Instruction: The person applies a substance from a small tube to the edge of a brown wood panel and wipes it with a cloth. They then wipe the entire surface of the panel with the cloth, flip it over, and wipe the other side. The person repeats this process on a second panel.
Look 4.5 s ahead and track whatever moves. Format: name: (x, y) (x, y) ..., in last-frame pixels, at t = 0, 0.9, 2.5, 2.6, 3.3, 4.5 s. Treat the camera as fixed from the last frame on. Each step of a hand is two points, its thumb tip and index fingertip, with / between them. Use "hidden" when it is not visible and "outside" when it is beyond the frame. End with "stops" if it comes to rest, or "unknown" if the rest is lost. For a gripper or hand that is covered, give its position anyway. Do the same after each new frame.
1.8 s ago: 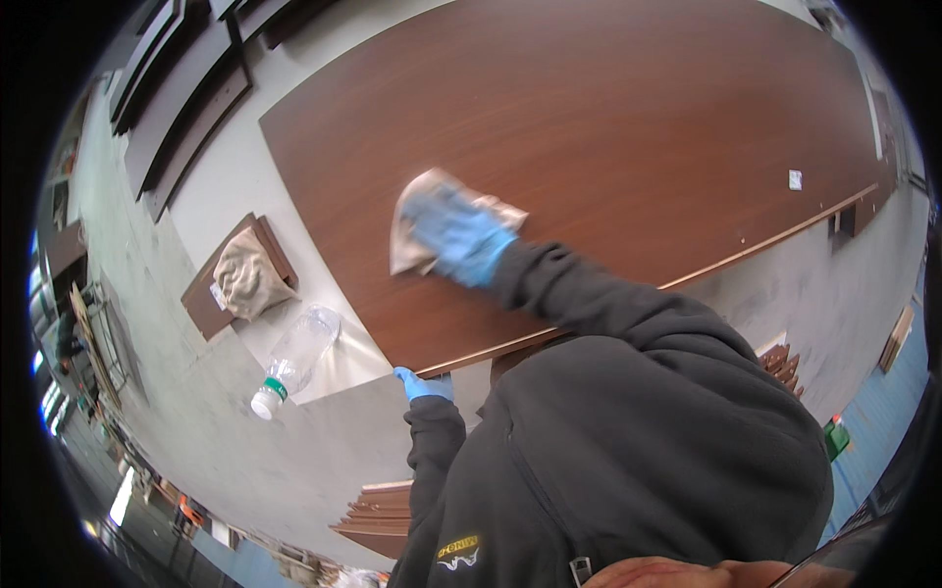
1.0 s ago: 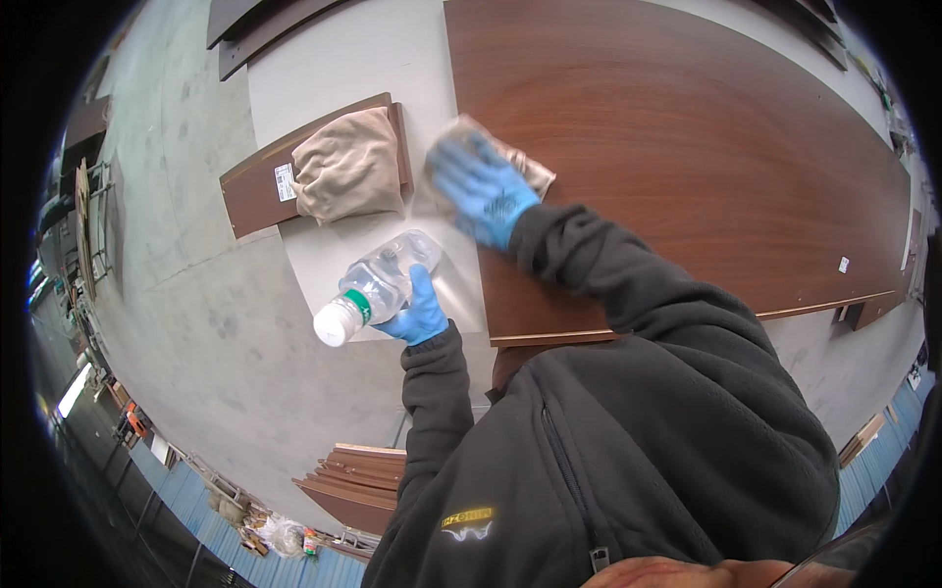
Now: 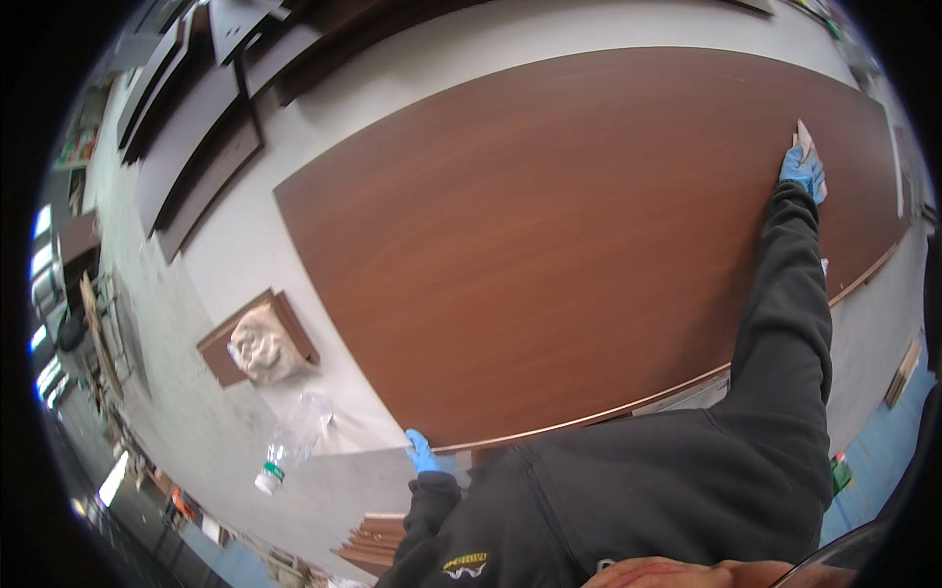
crumpled beige wiping rag: (807, 154) (328, 258) (371, 139) (370, 138) (373, 137) (387, 153)
left hand: (409, 431)/(410, 420) (449, 416)/(438, 420) (454, 414)/(437, 416) (453, 413)/(435, 415) (455, 408)/(430, 410) (225, 361)/(237, 340)
right hand: (796, 135)/(803, 126) (329, 297)/(305, 268) (334, 175)/(373, 114) (333, 175)/(371, 113) (333, 173)/(369, 116) (374, 175)/(376, 131)

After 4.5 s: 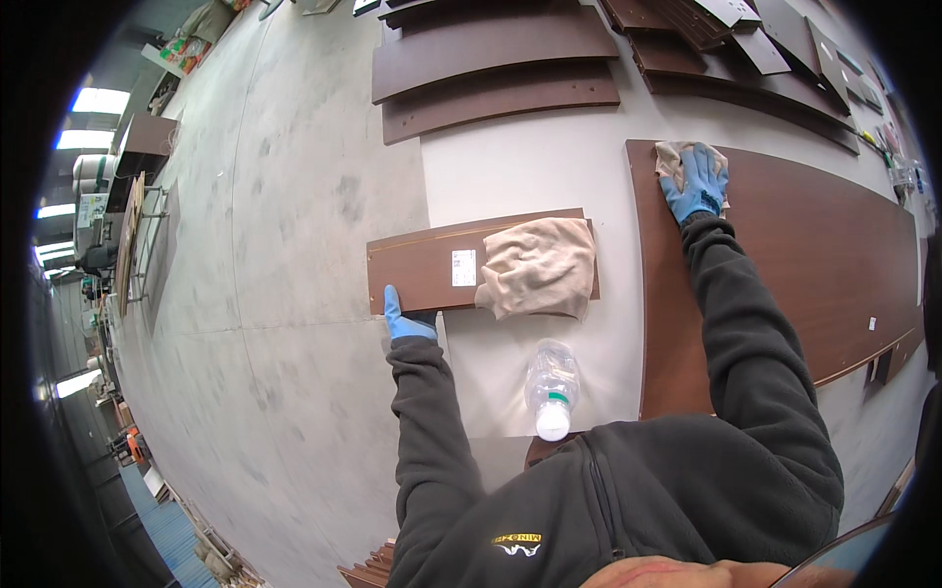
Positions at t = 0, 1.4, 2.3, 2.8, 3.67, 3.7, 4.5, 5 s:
crumpled beige wiping rag: (687, 166) (687, 174) (703, 117) (643, 116) (555, 108) (567, 109) (553, 110) (441, 225)
small brown wood panels with white label: (475, 265) (495, 47) (488, 57) stops
folded beige cloth: (537, 268) (547, 46) (551, 56) stops
left hand: (386, 287)/(405, 273) (443, 97)/(453, 114) (514, 385)/(529, 368) (545, 409)/(523, 371) (536, 425)/(539, 368) (533, 426)/(537, 367) (564, 423)/(576, 379) (568, 414)/(567, 370)
right hand: (667, 176)/(686, 148) (665, 180)/(684, 157) (690, 118)/(701, 117) (648, 117)/(647, 118) (557, 116)/(556, 115) (566, 110)/(568, 113) (570, 117)/(568, 114) (463, 219)/(442, 210)

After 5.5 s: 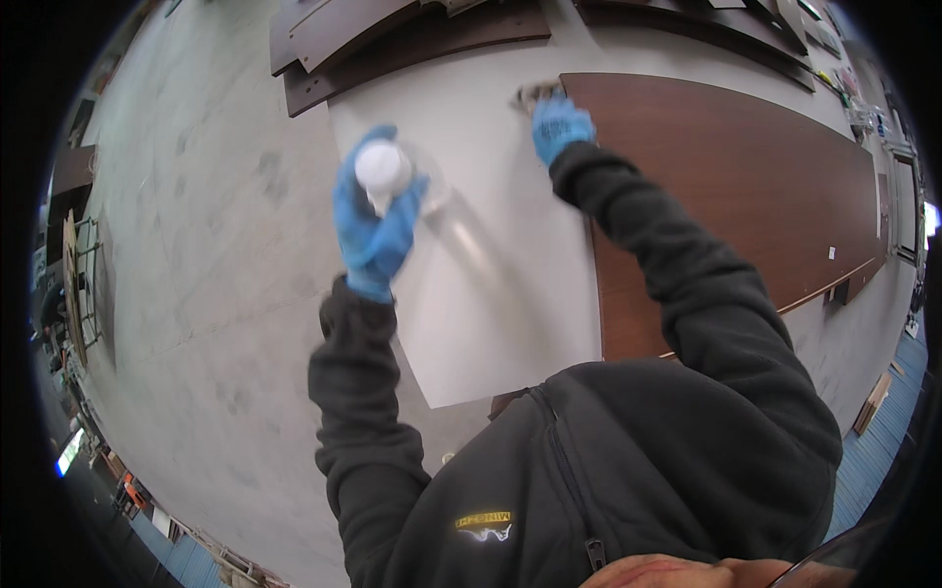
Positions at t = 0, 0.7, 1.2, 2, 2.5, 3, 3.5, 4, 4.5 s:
crumpled beige wiping rag: (539, 98) (535, 86) (526, 72) (523, 84) (502, 468) (525, 125) (459, 424) (479, 464) (436, 473)
clear plastic bottle with white cap: (400, 176) (413, 53) (418, 82) hidden hidden hidden hidden hidden hidden
left hand: (415, 179)/(385, 136) (426, 52)/(387, 31) (611, 357)/(605, 372) (611, 350)/(594, 358) (608, 369)/(611, 362) (592, 384)/(591, 374) (558, 411)/(562, 397) (522, 426)/(515, 414) (519, 409)/(512, 403)
right hand: (544, 119)/(541, 102) (538, 96)/(544, 83) (534, 73)/(534, 70) (531, 88)/(526, 86) (504, 457)/(497, 454) (519, 100)/(505, 88) (468, 407)/(444, 404) (462, 458)/(459, 453) (422, 454)/(419, 457)

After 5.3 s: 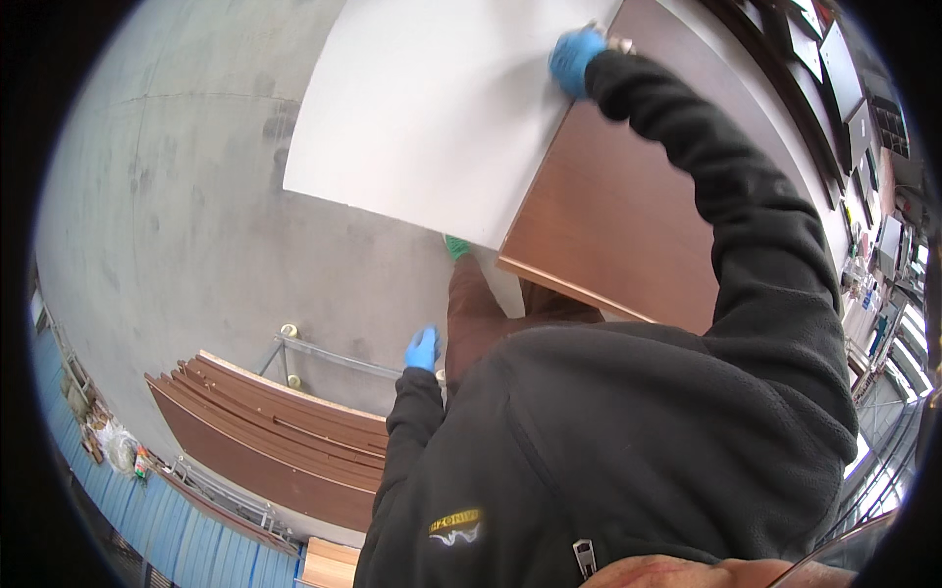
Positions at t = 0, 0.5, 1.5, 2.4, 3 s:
crumpled beige wiping rag: (606, 44) (328, 317) (481, 45) outside (279, 211)
left hand: (429, 327)/(433, 326) (331, 348)/(310, 346) (341, 183)/(327, 188) (346, 174)/(330, 198) (333, 297)/(335, 291)
right hand: (575, 73)/(573, 63) (337, 308)/(335, 310) (519, 36)/(506, 18) outside (288, 180)/(285, 169)

